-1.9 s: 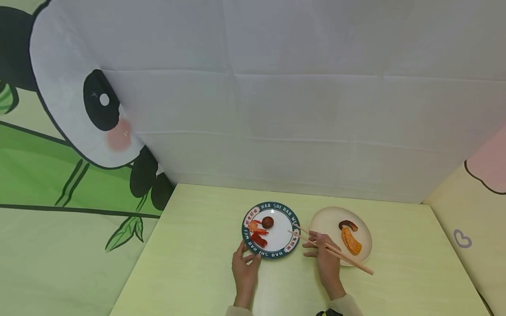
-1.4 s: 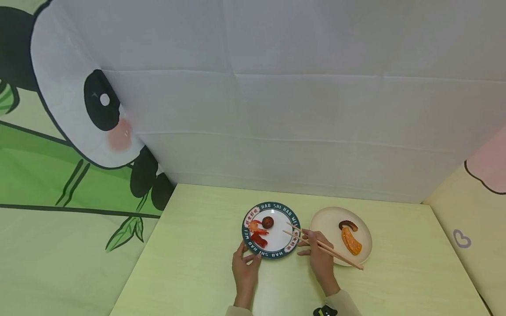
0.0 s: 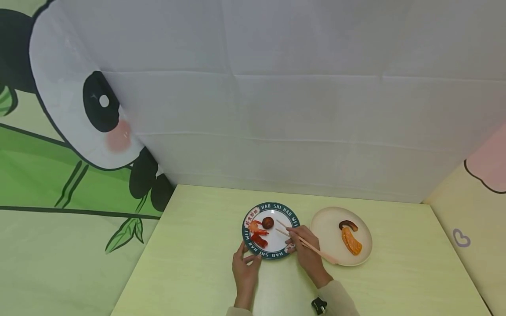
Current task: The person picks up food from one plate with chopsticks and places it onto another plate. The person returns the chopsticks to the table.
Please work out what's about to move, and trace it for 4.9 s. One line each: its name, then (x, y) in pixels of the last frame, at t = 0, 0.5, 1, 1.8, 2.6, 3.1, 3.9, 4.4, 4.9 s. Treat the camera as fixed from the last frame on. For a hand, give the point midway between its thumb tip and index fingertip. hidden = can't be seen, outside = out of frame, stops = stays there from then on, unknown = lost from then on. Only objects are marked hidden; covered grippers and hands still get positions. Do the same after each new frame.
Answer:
wooden chopsticks: (308, 243) (304, 242) (301, 242) (296, 242) (290, 242) (288, 241) (287, 242) (287, 240) (296, 236)
right hand: (280, 230) (277, 230) (277, 230) (271, 231) (266, 232) (266, 232) (264, 231) (265, 231) (271, 227)

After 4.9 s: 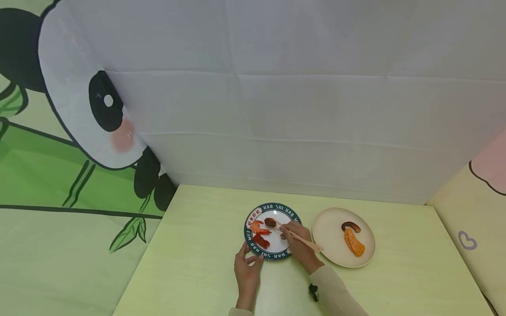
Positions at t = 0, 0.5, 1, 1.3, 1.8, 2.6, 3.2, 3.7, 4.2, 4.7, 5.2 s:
wooden chopsticks: (297, 236) (298, 237) (294, 239) (294, 238) (293, 239) (304, 235) (308, 236) (310, 238) (316, 238) (320, 238) (325, 240)
round brown mushroom: (270, 222) (269, 227) (267, 227) (267, 228) (267, 228) (271, 228) (274, 229) (273, 231) (277, 230) (280, 228) (284, 227)
right hand: (273, 227) (273, 229) (270, 231) (270, 230) (268, 230) (281, 226) (286, 227) (287, 228) (293, 228) (297, 228) (302, 228)

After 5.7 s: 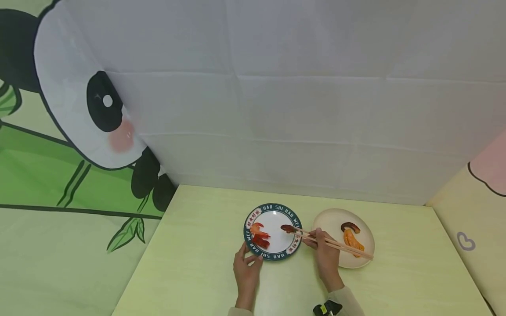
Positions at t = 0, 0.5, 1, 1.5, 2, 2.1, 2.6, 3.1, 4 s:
wooden chopsticks: (331, 243) (339, 245) (349, 248) (357, 250) (364, 251) (365, 251) (369, 251) (373, 250) (376, 250)
round brown mushroom: (288, 228) (295, 229) (304, 228) (311, 227) (318, 226) (319, 226) (324, 224) (328, 223) (332, 224)
right hand: (306, 229) (315, 230) (322, 231) (329, 232) (336, 231) (337, 231) (342, 231) (347, 230) (350, 230)

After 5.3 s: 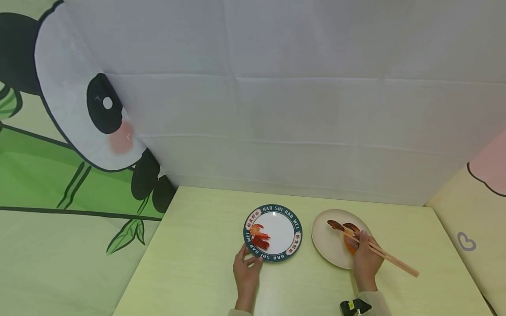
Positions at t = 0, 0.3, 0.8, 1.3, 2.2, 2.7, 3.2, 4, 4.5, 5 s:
wooden chopsticks: (376, 250) (375, 249) (373, 248) (369, 246) (365, 246) (366, 248) (369, 249) (369, 251) (363, 250) (355, 251)
right hand: (351, 231) (350, 230) (348, 230) (344, 228) (341, 229) (342, 230) (345, 230) (344, 229) (337, 229) (329, 231)

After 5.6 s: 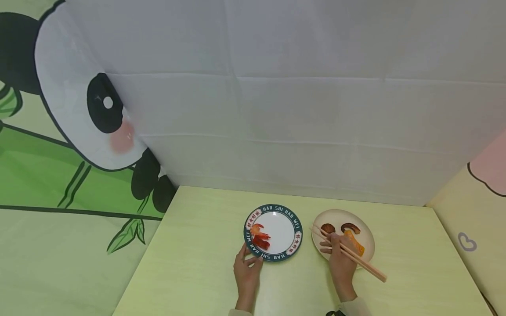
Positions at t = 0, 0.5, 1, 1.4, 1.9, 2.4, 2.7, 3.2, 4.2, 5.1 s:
wooden chopsticks: (349, 252) (344, 253) (341, 255) (338, 255) (333, 257) (329, 258) (326, 259) (322, 260) (317, 263) (308, 264)
right hand: (321, 233) (318, 234) (314, 235) (311, 236) (307, 238) (303, 240) (301, 241) (296, 243) (290, 245) (282, 249)

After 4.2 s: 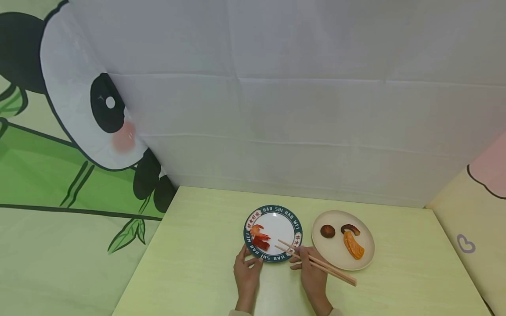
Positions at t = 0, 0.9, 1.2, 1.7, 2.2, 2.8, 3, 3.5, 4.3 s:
wooden chopsticks: (316, 263) (307, 265) (304, 264) (300, 262) (297, 259) (294, 258) (293, 258) (293, 258) (299, 259)
right hand: (290, 246) (281, 249) (278, 249) (275, 249) (272, 247) (270, 247) (271, 247) (271, 247) (276, 248)

